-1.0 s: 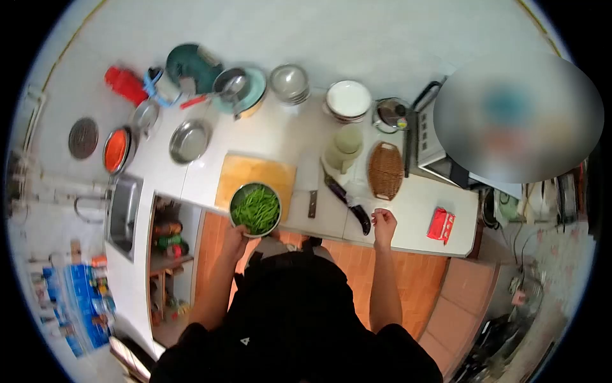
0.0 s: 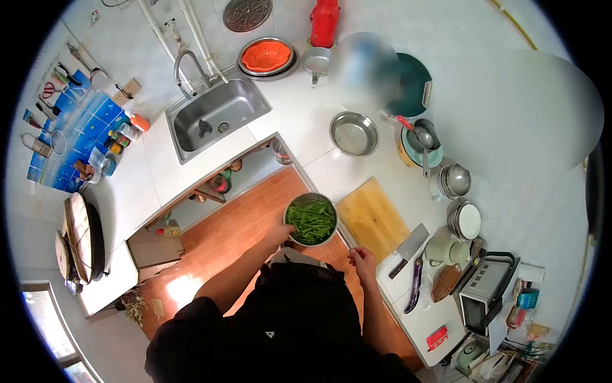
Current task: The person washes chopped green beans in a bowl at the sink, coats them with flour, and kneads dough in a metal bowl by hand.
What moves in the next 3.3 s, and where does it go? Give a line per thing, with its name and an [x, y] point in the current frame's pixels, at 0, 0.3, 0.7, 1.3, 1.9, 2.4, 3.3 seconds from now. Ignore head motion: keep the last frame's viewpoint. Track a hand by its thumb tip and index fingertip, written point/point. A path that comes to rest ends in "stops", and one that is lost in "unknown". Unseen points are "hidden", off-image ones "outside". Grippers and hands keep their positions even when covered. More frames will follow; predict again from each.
metal bowl of green beans: [311, 219] [280, 204] [280, 188] [293, 115] [303, 103] stops
left hand: [294, 230]/[296, 212] [270, 217]/[269, 203] [269, 204]/[265, 191] [283, 125]/[286, 125] [294, 111]/[297, 111] [280, 116]/[281, 120] [396, 234]/[388, 238]
right hand: [354, 250]/[351, 251] [342, 239]/[341, 240] [344, 226]/[343, 229] [365, 241]/[362, 243] [332, 265]/[330, 267] [335, 286]/[333, 289] [371, 316]/[375, 317]

